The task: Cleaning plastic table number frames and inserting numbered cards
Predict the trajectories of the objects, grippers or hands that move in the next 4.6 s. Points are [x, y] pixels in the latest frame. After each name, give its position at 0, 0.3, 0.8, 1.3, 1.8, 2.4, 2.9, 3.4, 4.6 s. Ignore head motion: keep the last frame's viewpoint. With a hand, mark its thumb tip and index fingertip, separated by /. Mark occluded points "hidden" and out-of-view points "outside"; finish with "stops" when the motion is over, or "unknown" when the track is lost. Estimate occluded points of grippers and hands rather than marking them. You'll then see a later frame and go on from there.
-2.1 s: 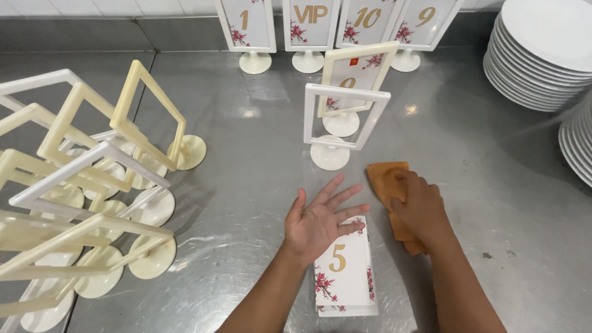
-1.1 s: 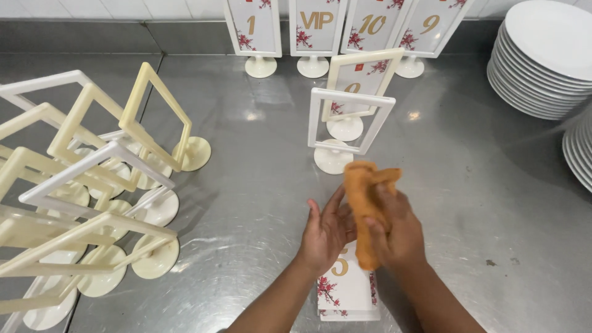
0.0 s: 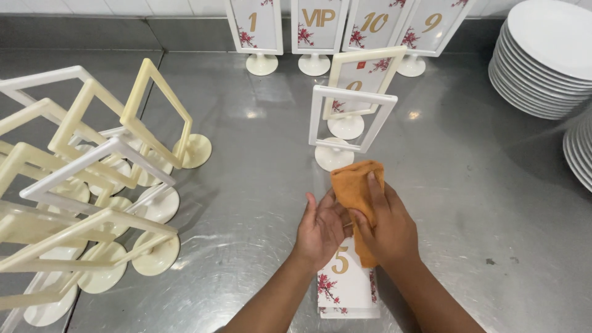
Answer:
orange cloth: [359, 205] [330, 211] [326, 208] [349, 204] [352, 202] [409, 204] [412, 209] [408, 205] [333, 209]
clear plastic sheet: [335, 205] [330, 189] [329, 189] [325, 195] [319, 190] [321, 192] [309, 192] [307, 191] hidden
left hand: [305, 192]/[347, 181] [298, 192]/[349, 180] [296, 188]/[343, 174] [291, 186]/[329, 169] [286, 186]/[326, 166] [302, 185]/[317, 163] [312, 193]/[295, 168] [270, 190]/[314, 166] [303, 197]/[351, 186]
right hand: [355, 209]/[371, 174] [324, 241]/[331, 205] [341, 234]/[326, 219] [360, 215]/[343, 198] [360, 210]/[346, 194] [375, 198]/[381, 169] [340, 240]/[329, 224] [381, 194]/[384, 179] [351, 225]/[329, 214]

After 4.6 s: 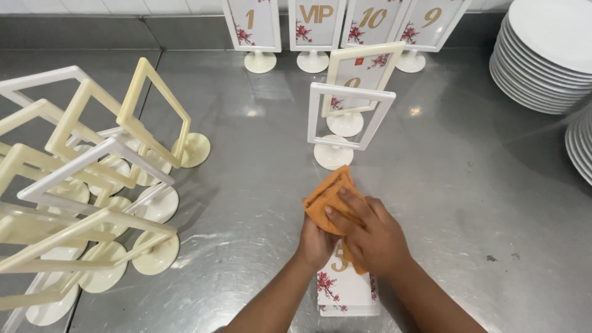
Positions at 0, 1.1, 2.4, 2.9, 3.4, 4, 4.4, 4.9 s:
orange cloth: [333, 208] [320, 223] [350, 202] [344, 207] [354, 204] [371, 197] [326, 214] [321, 218]
clear plastic sheet: hidden [325, 198] [313, 188] [307, 186] [331, 200] [342, 204] [330, 198] [324, 193]
left hand: [303, 195]/[351, 184] [288, 187]/[332, 166] [280, 185]/[320, 164] [285, 184]/[319, 161] [304, 193]/[346, 177] [315, 198]/[353, 187] [293, 191]/[341, 176] [295, 185]/[332, 168]
right hand: [352, 223]/[329, 213] [335, 236]/[315, 222] [367, 214]/[348, 196] [361, 220]/[342, 202] [368, 221]/[350, 196] [380, 204]/[370, 179] [342, 227]/[323, 211] [340, 237]/[319, 221]

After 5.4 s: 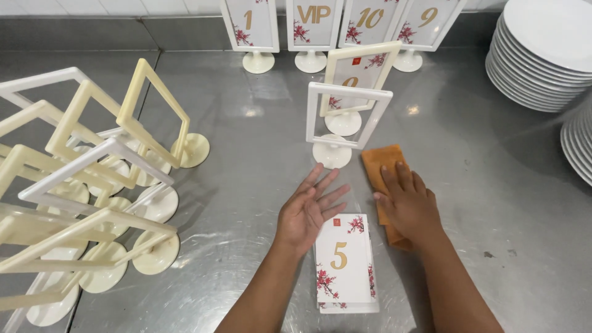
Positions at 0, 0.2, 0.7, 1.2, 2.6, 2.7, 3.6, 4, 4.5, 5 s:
clear plastic sheet: [322, 192] [346, 191] [375, 186] [411, 179] [427, 184] [427, 184] [423, 184] [414, 182] [402, 184] [384, 188]
white plastic frame stand: [346, 116] [346, 116] [346, 116] [346, 116] [319, 174] [322, 175] [326, 175] [336, 177] [348, 181] [351, 187]
left hand: [312, 188]/[321, 165] [328, 195]/[339, 181] [310, 180]/[315, 177] [308, 150]/[292, 123] [265, 175]/[271, 166] [267, 175]/[274, 165] [271, 176]/[279, 163] [286, 180]/[292, 168] [296, 183]/[304, 173] [300, 188]/[308, 183]
right hand: [377, 192]/[384, 169] [385, 185]/[387, 160] [415, 178]/[415, 171] [420, 172]/[421, 165] [433, 183]/[441, 179] [431, 186]/[437, 182] [434, 184]/[438, 181] [421, 183]/[425, 182] [418, 185]/[441, 168] [440, 185]/[454, 176]

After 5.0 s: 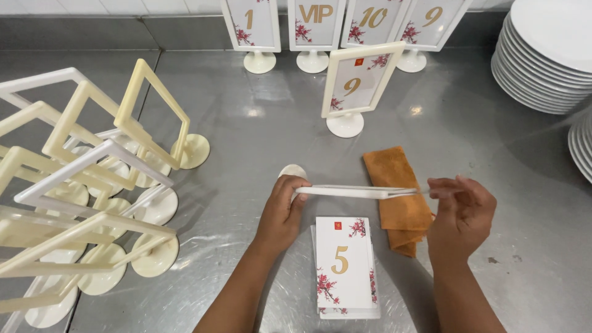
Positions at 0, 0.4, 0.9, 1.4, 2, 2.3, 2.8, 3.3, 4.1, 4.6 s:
clear plastic sheet: [388, 192] [364, 188] [357, 170] [341, 167] [337, 167] [335, 169] [352, 144] [346, 122] stops
white plastic frame stand: [355, 192] [355, 188] [356, 170] [341, 167] [337, 167] [335, 169] [352, 144] [346, 122] stops
number 5 card: [343, 261] [343, 261] [343, 261] [343, 261] [343, 261] [343, 261] [343, 261] [343, 261] [354, 251] [339, 219]
left hand: [303, 193]/[310, 187] [302, 192]/[309, 185] [301, 185]/[310, 178] [295, 181]/[304, 174] [304, 184]/[300, 179] [305, 187]/[304, 181] [317, 182]/[306, 157] [325, 192]/[321, 174] [328, 213]/[325, 210] [307, 193]/[353, 192]
right hand: [446, 190]/[461, 182] [425, 192]/[423, 190] [373, 192]/[387, 157] [350, 186]/[352, 179] [350, 187]/[350, 179] [351, 188]/[350, 181] [361, 167]/[372, 161] [360, 188]/[364, 181] [364, 213]/[363, 208] [389, 181]/[391, 164]

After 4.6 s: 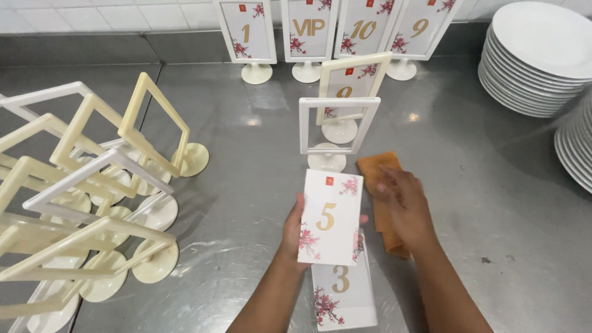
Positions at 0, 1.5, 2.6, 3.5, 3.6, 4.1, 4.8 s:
orange cloth: [385, 202] [344, 201] [327, 215] [331, 216] [326, 218] [338, 208] [314, 222]
number 5 card: [330, 217] [328, 216] [316, 213] [294, 201] [299, 203] [315, 212] [333, 221]
left hand: [301, 195]/[346, 194] [300, 200]/[341, 189] [288, 197]/[323, 185] [262, 193]/[300, 172] [268, 195]/[304, 178] [284, 199]/[326, 183] [300, 202]/[341, 191]
right hand: [380, 182]/[382, 167] [358, 223]/[340, 197] [349, 236]/[324, 216] [352, 235]/[326, 214] [350, 236]/[325, 217] [353, 230]/[334, 204] [337, 249]/[310, 234]

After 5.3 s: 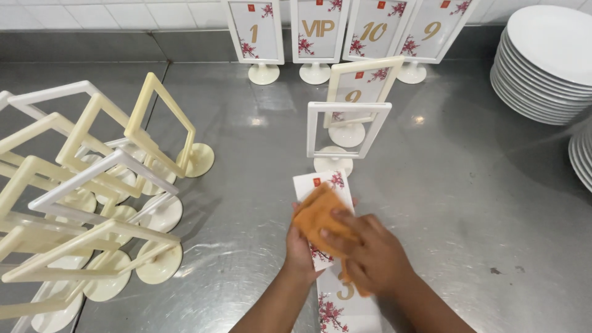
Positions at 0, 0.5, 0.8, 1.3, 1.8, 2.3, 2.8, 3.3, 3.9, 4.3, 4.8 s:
orange cloth: [327, 228] [330, 226] [353, 211] [398, 201] [403, 203] [403, 203] [389, 198] [369, 209] [370, 206] [353, 210] [338, 215]
number 5 card: [327, 219] [319, 217] [311, 210] [324, 208] [349, 208] [319, 209] [324, 210] [339, 218] [340, 217] [334, 219] [317, 210]
left hand: [293, 203]/[341, 195] [296, 200]/[331, 187] [285, 199]/[315, 186] [300, 200]/[320, 189] [319, 210]/[320, 179] [287, 200]/[330, 184] [287, 199]/[334, 185] [310, 214]/[344, 210] [313, 209]/[347, 205] [304, 206]/[348, 195] [289, 200]/[332, 184]
right hand: [350, 252]/[325, 235] [352, 250]/[326, 233] [368, 234]/[346, 209] [380, 209]/[376, 197] [359, 239]/[373, 248] [370, 209]/[372, 185] [399, 204]/[391, 170] [376, 217]/[364, 195] [386, 218]/[367, 198] [367, 220]/[349, 206] [356, 229]/[334, 217]

